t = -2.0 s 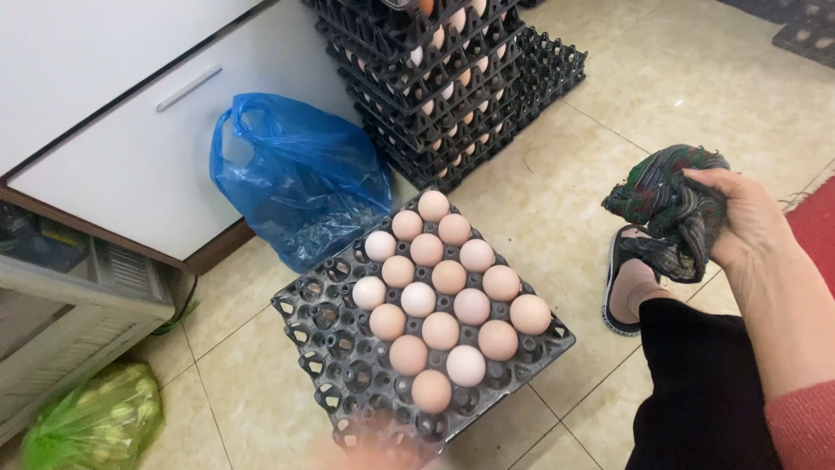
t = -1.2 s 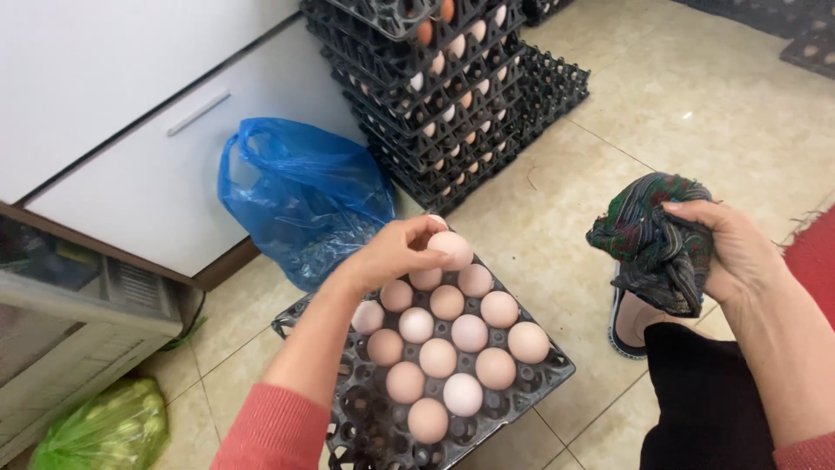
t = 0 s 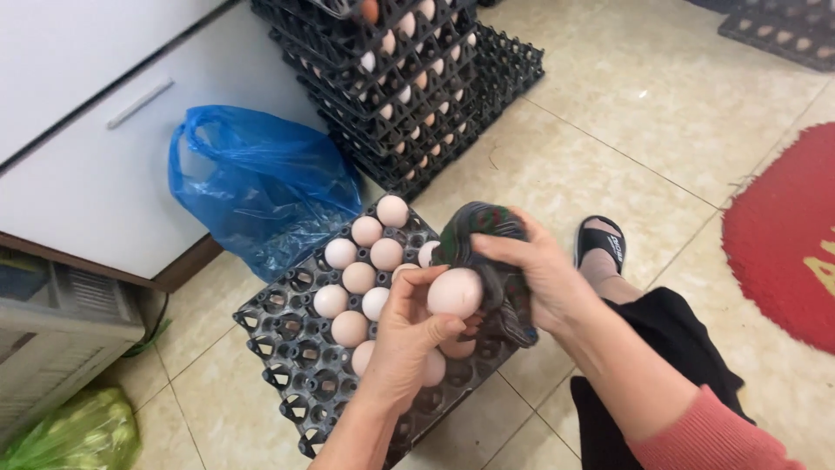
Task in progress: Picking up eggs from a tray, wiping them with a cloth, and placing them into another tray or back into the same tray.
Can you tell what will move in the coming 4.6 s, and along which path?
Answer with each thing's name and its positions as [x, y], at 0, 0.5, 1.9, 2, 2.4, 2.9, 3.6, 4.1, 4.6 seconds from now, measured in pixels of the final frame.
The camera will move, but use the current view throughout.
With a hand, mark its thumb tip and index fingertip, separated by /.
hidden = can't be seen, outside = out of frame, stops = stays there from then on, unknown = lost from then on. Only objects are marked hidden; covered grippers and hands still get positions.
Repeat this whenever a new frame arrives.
dark patterned cloth: [488, 264] [481, 276] [475, 285] [484, 281] [570, 232] [591, 233] [589, 248] [597, 249] [572, 247]
pale pink egg: [455, 294] [446, 303] [447, 314] [450, 312] [368, 261] [417, 233] stops
pale pink egg: [367, 231] [367, 231] [367, 231] [367, 231] [367, 231] [366, 229] [366, 227] [315, 199] [363, 225]
left hand: [463, 324]/[444, 275] [450, 320]/[440, 285] [459, 342]/[440, 291] [453, 342]/[440, 288] [366, 277]/[352, 245] [420, 235]/[404, 211] [367, 232]/[365, 217] [290, 188]/[319, 189] [366, 237]/[364, 212]
right hand: [483, 245]/[480, 216] [472, 265]/[478, 238] [464, 281]/[468, 252] [476, 274]/[477, 242] [581, 216]/[583, 173] [603, 217]/[603, 178] [604, 227]/[595, 204] [614, 231]/[589, 232] [583, 234]/[579, 200]

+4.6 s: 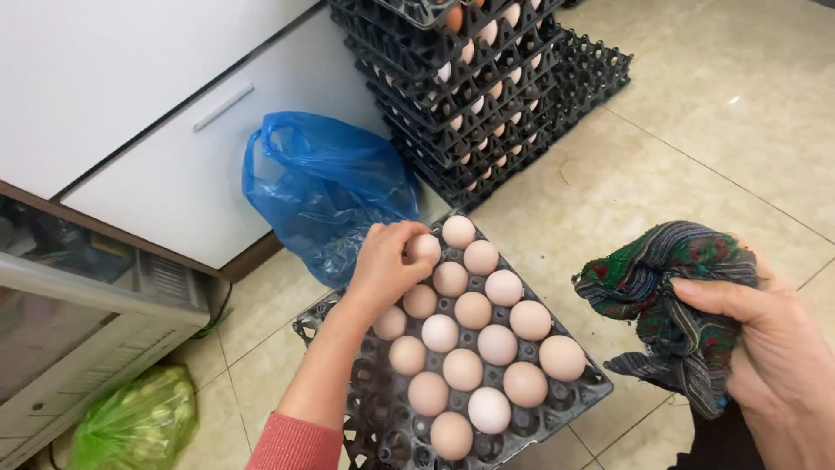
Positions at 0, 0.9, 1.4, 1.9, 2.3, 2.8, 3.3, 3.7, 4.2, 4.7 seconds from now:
dark patterned cloth: [672, 305] [673, 308] [670, 317] [679, 316] [673, 318] [672, 324] [619, 334] [575, 332] [567, 332] [554, 332]
pinkish egg: [449, 278] [422, 271] [444, 283] [455, 279] stops
light tan egg: [472, 309] [472, 309] [472, 309] [476, 312] [452, 295] [465, 307] [527, 341] [533, 352] [518, 350] [511, 352]
left hand: [425, 264]/[425, 236] [409, 293]/[410, 250] [460, 298]/[455, 262] [474, 331]/[470, 307] [444, 327]/[443, 270] [458, 332]/[464, 288] [524, 377]/[519, 320] [537, 390]/[526, 331] [527, 392]/[513, 329] [524, 388]/[511, 332]
right hand: [689, 294]/[685, 251] [689, 295]/[691, 248] [681, 306]/[681, 260] [683, 306]/[689, 263] [682, 308]/[685, 257] [680, 313]/[690, 276] [622, 335]/[625, 284] [568, 324]/[581, 288] [564, 328]/[569, 287] [544, 367]/[549, 309]

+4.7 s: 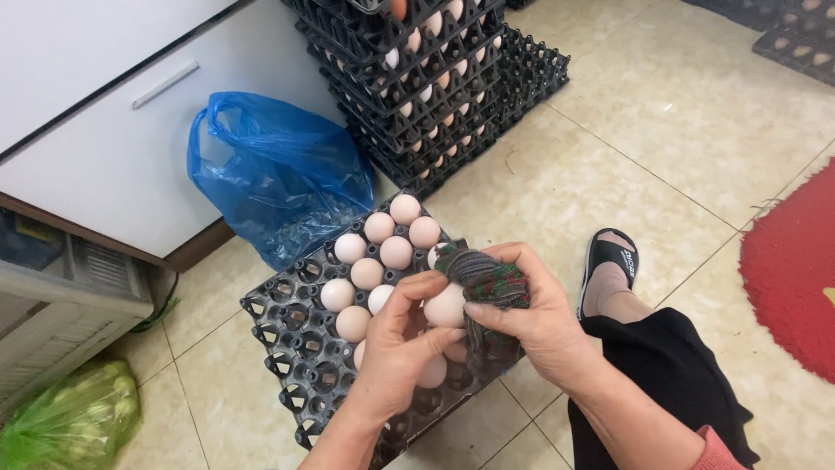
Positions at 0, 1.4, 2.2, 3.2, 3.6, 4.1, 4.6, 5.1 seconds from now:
dark patterned cloth: [483, 285] [478, 292] [583, 239] [587, 246] [580, 248] [581, 245] [578, 250] [570, 257]
light tan egg: [446, 305] [447, 312] [406, 266] [422, 271] stops
pinkish white egg: [350, 248] [350, 248] [350, 248] [334, 222] [334, 221] [358, 239] stops
light tan egg: [367, 273] [367, 273] [367, 273] [367, 273] [367, 273] [372, 260] [340, 241] [362, 263]
left hand: [457, 336]/[446, 286] [428, 293]/[460, 290] [418, 276]/[410, 247] [314, 212]/[328, 206] [313, 211]/[325, 203] [367, 279]/[367, 248] [324, 253]/[336, 227] [366, 280]/[363, 245]
right hand: [474, 315]/[480, 265] [467, 309]/[470, 266] [591, 231]/[605, 190] [599, 234]/[596, 203] [590, 234]/[600, 195] [591, 233]/[600, 186] [590, 237]/[598, 196] [578, 246]/[585, 205]

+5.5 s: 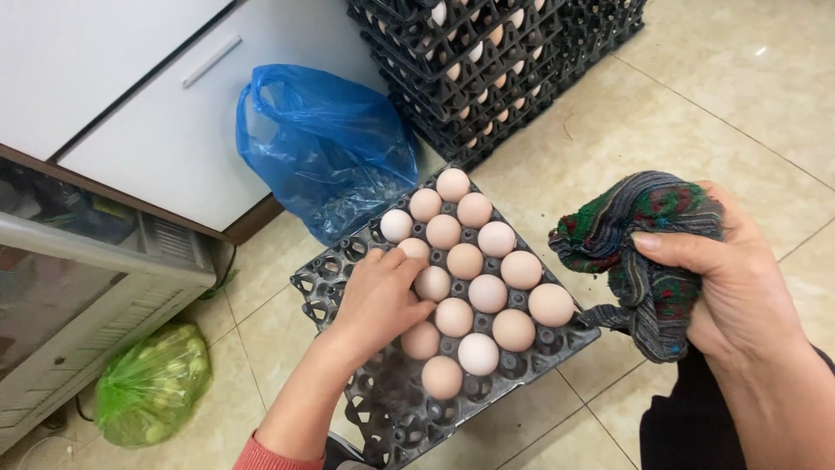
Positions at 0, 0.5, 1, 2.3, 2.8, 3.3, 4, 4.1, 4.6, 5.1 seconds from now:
dark patterned cloth: [642, 256] [639, 257] [629, 258] [609, 256] [516, 304] [526, 298] [539, 280] [509, 303] [492, 301] [509, 286]
off-white egg: [432, 283] [404, 259] [429, 279] stops
white egg: [377, 278] [377, 278] [377, 278] [388, 277] [482, 317] [490, 317] [483, 305] [473, 303] [478, 303] [482, 302]
left hand: [426, 306]/[423, 271] [398, 289]/[395, 234] [436, 294]/[438, 254] [354, 261]/[385, 247] [472, 295]/[480, 294] [476, 303]/[485, 297] [460, 293]/[479, 288] [460, 287]/[468, 293] [462, 278]/[464, 288] [469, 279]/[471, 288]
right hand: [652, 243]/[663, 198] [649, 244]/[660, 197] [634, 249]/[647, 201] [617, 249]/[627, 201] [501, 316]/[510, 271] [516, 294]/[522, 262] [547, 299]/[548, 223] [498, 332]/[506, 251] [466, 320]/[485, 268] [485, 282]/[506, 242]

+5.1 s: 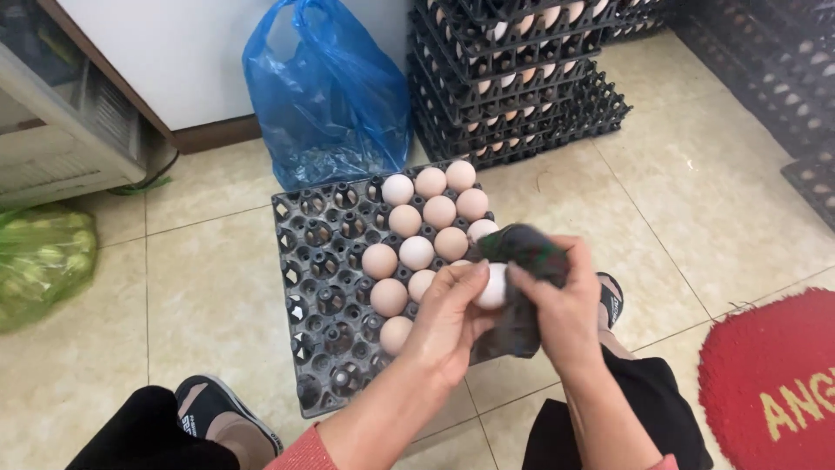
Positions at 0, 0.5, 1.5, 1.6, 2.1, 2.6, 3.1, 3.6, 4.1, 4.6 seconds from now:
dark patterned cloth: [522, 279] [514, 276] [503, 288] [502, 287] [507, 286] [499, 281] [518, 275] [519, 282] [535, 280] [567, 273]
left hand: [485, 262]/[478, 272] [478, 261]/[470, 270] [477, 264]/[470, 274] [476, 266]/[469, 275] [477, 260]/[470, 271] [472, 267]/[467, 272] [479, 295]/[477, 278] [475, 295]/[475, 275] [482, 303]/[476, 276] [455, 268]/[484, 256]
right hand: [503, 268]/[533, 241] [486, 289]/[522, 251] [483, 296]/[508, 268] [477, 301]/[509, 277] [494, 292]/[519, 259] [473, 292]/[502, 268] [518, 273]/[530, 245] [523, 288]/[535, 251] [541, 285]/[556, 243] [578, 264]/[591, 221]

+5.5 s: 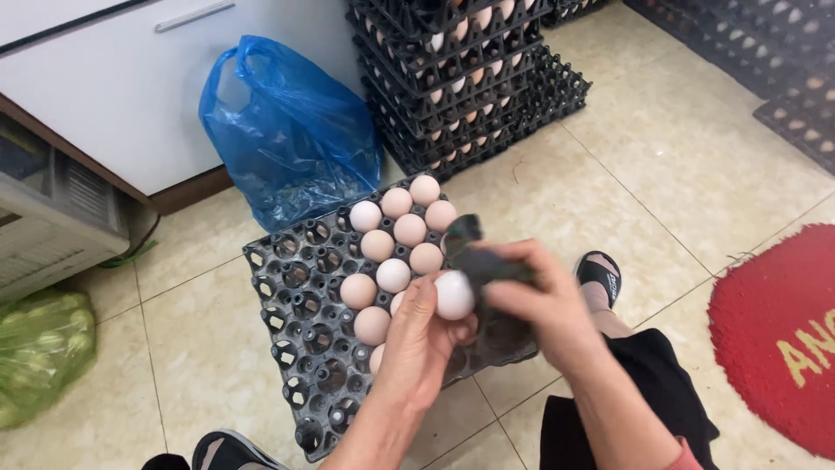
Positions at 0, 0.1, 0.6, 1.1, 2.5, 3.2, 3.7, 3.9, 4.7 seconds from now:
dark patterned cloth: [491, 279] [485, 293] [510, 278] [476, 290] [502, 290] [516, 283] [522, 277] [583, 246] [623, 241]
white egg: [453, 295] [456, 300] [444, 300] [454, 308] [477, 310] [464, 299] [470, 297] [459, 300] [347, 238]
left hand: [427, 280]/[455, 277] [434, 280]/[460, 274] [417, 271]/[463, 279] [438, 276]/[472, 273] [461, 278]/[484, 281] [444, 274]/[475, 281] [445, 272]/[470, 270] [428, 272]/[473, 285] [355, 246]/[343, 224]
right hand: [495, 294]/[490, 256] [481, 290]/[482, 268] [528, 258]/[534, 240] [473, 317]/[472, 283] [503, 283]/[504, 266] [533, 286]/[529, 247] [533, 254]/[536, 228] [609, 225]/[617, 194] [654, 224]/[669, 200]

